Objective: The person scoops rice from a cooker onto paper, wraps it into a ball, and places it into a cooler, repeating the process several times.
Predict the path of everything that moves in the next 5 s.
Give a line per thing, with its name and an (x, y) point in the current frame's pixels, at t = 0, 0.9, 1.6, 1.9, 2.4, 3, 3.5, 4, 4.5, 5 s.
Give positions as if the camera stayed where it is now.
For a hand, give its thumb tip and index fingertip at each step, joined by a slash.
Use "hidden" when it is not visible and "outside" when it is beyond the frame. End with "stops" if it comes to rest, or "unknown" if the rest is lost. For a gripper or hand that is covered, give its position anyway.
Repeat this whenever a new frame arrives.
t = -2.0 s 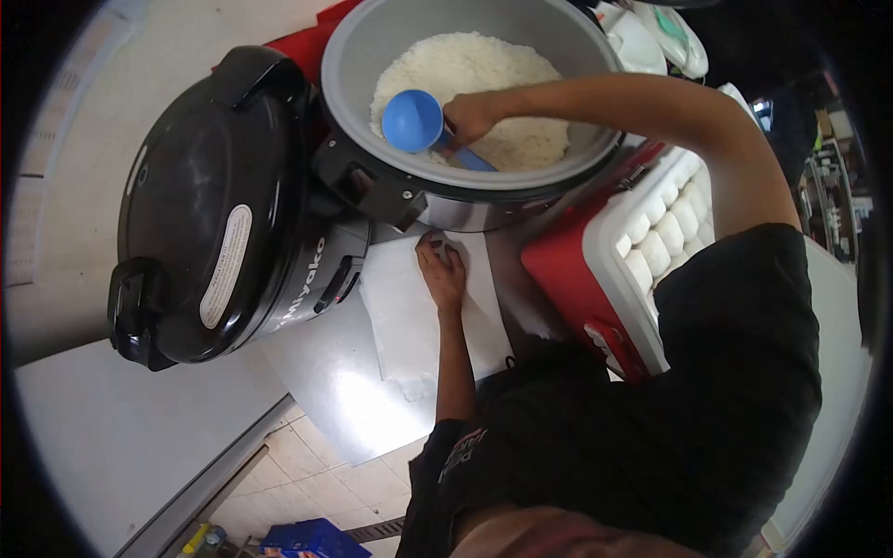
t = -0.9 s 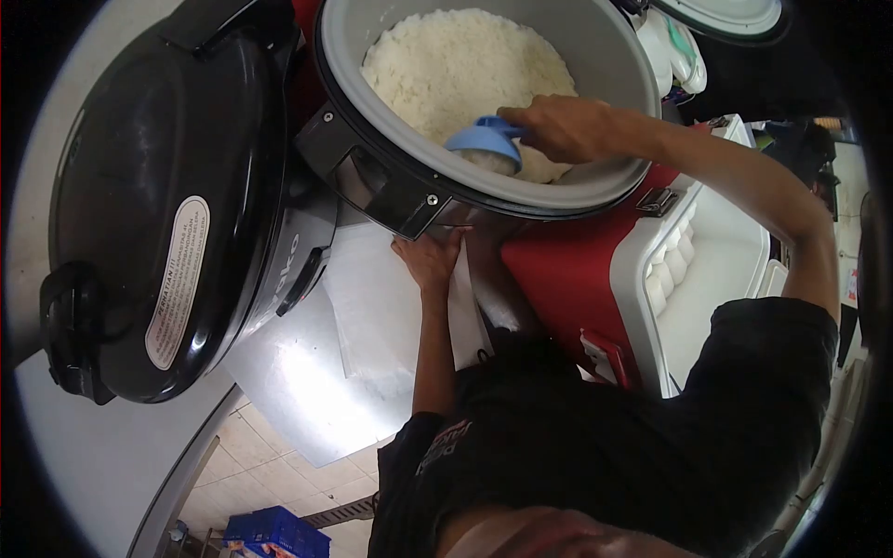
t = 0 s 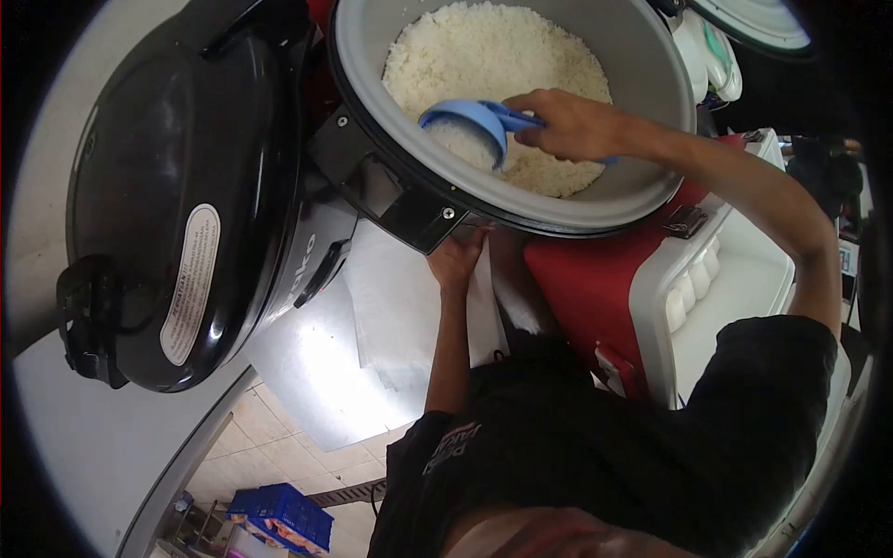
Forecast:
blue plastic rice scoop: (486, 126) (482, 59) hidden (448, 384) (467, 316) (432, 335) hidden hidden hidden hidden
left hand: (486, 231)/(434, 204) (479, 230)/(421, 214) (483, 284)/(475, 276) (444, 355)/(440, 333) (458, 383)/(466, 368) (451, 381)/(457, 365) (427, 368)/(433, 364) (418, 366)/(421, 361) (430, 369)/(426, 363) (406, 386)/(411, 374)
right hand: (527, 137)/(511, 123) (504, 76)/(491, 83) unknown

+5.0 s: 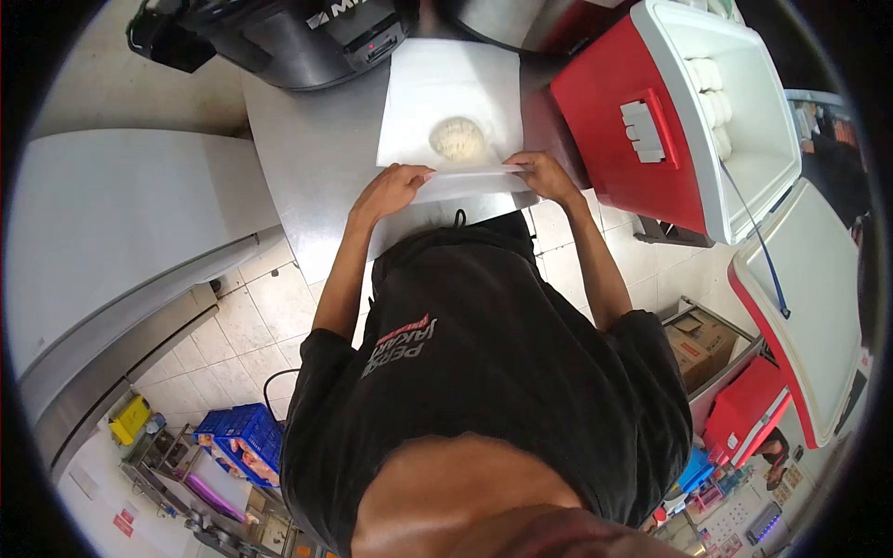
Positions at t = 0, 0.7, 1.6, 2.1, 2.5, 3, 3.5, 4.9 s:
white paper rice wrapper: (452, 123) (459, 128) (464, 142) (461, 147) (456, 139) (456, 142) (458, 142) (789, 109)
left hand: (423, 176)/(430, 169) (425, 130)/(419, 116) (423, 141)/(436, 136) (428, 163)/(432, 154) (430, 139)/(427, 123) (432, 144)/(428, 137) (445, 136)/(438, 128) (483, 138)/(477, 126)
right hand: (512, 167)/(508, 160) (485, 110)/(491, 90) (497, 145)/(493, 143) (497, 161)/(487, 153) (487, 137)/(491, 114) (481, 146)/(480, 138) (461, 159)/(481, 136) (789, 94)/(787, 73)

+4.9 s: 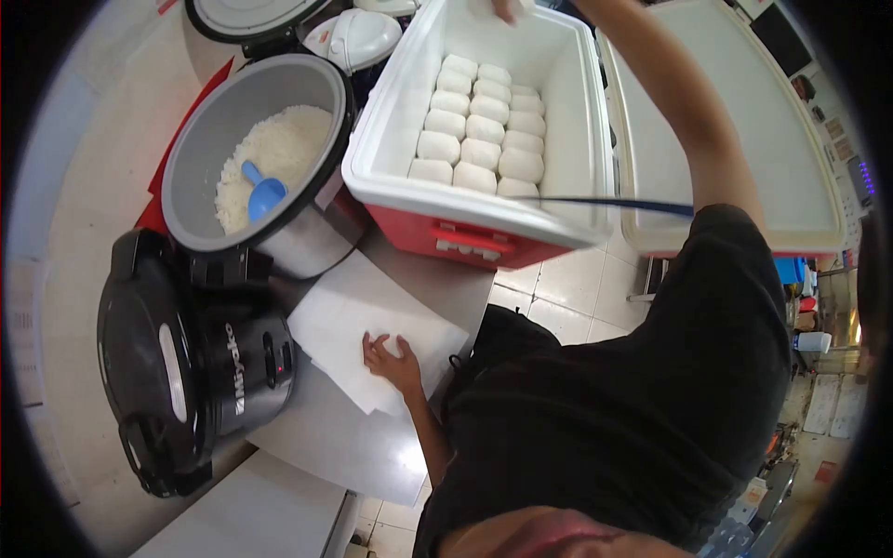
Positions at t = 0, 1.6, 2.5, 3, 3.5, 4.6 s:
blue plastic rice scoop: (262, 193) (262, 193) (253, 146) (256, 218) (243, 187) (260, 181)

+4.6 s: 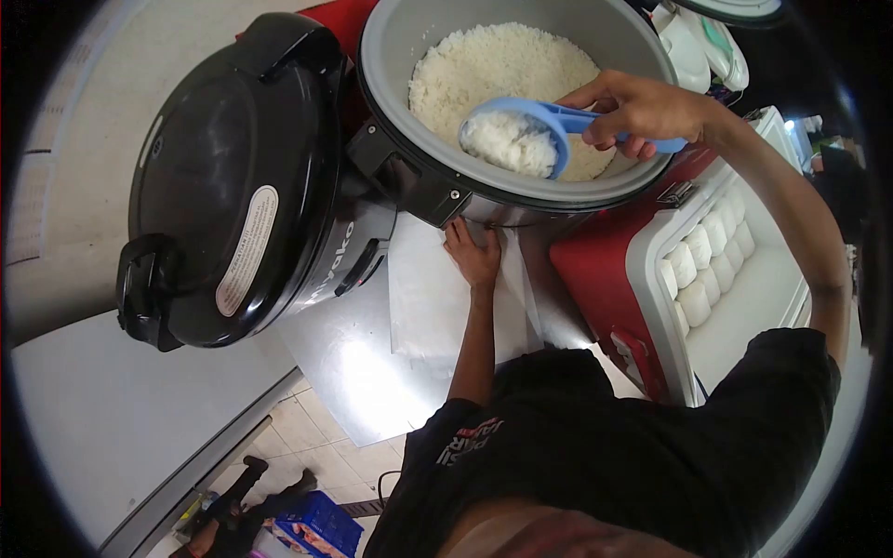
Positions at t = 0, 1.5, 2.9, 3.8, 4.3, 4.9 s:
blue plastic rice scoop: (544, 126) (480, 296) hidden hidden hidden hidden
white paper rice wrapper: (446, 290) (446, 290) (458, 302) (464, 321) (465, 309) (469, 316)
left hand: (491, 226)/(447, 208) (468, 370)/(464, 351) (438, 364)/(442, 356) (431, 370)/(434, 360) (425, 333)/(420, 327) (460, 350)/(464, 329)
right hand: (597, 133)/(562, 121) (507, 337)/(505, 311) (505, 362)/(501, 344) (515, 353)/(514, 345) (500, 319)/(512, 315) (477, 314)/(470, 300)

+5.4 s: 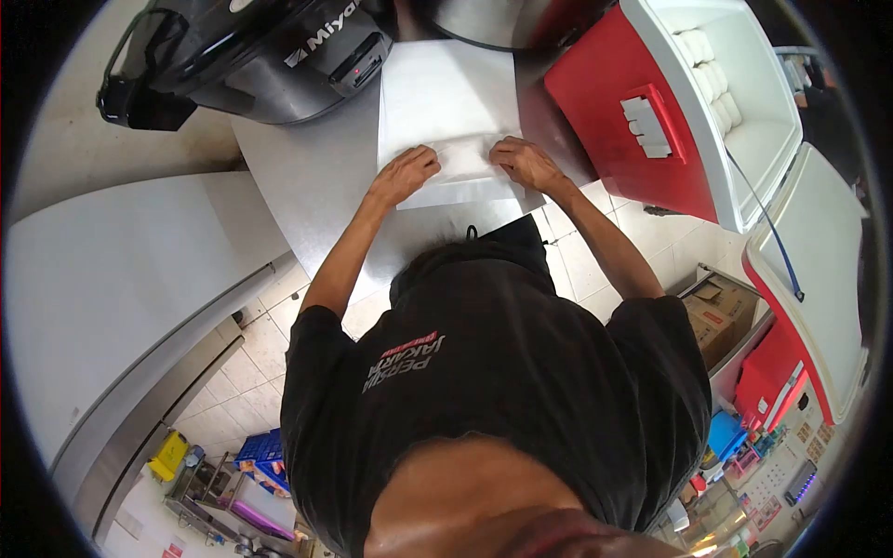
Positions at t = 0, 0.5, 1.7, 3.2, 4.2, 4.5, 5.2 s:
white paper rice wrapper: (465, 158) (460, 154) (463, 152) (480, 140) (663, 61) (621, 70) hidden
white paper rice wrapper: (448, 92) (448, 92) (448, 92) (448, 92) (448, 92) (535, 58) (503, 35)
left hand: (422, 169)/(433, 164) (429, 166)/(433, 163) (437, 154)/(433, 141) (461, 139)/(436, 115) (466, 139)/(454, 124) (469, 129)/(457, 119) (495, 87)/(484, 70)
right hand: (500, 161)/(495, 158) (499, 164)/(492, 150) (477, 180)/(489, 144) (467, 154)/(463, 143) (667, 62)/(655, 64) (630, 67)/(631, 66) outside

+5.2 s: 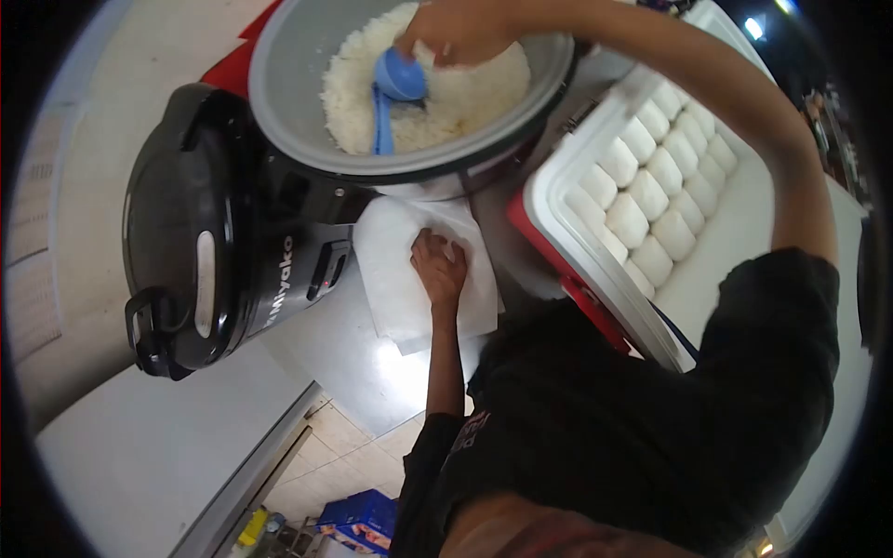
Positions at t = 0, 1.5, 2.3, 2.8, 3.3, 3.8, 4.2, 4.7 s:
blue plastic rice scoop: (395, 86) (437, 105) (398, 20) (478, 110) (400, 20) (456, 77) (472, 123) (403, 11)
left hand: (456, 242)/(441, 229) (443, 212)/(404, 200) (452, 209)/(400, 204) (474, 213)/(410, 204) (469, 211)/(403, 202) (471, 212)/(418, 204) (469, 210)/(414, 204) (470, 208)/(399, 203)
right hand: (443, 71)/(417, 64) (460, 92)/(444, 91) (430, 5)/outside (499, 99)/(477, 100) (419, 37)/(408, 33) (477, 48)/(443, 46) (481, 124)/(478, 123) outside

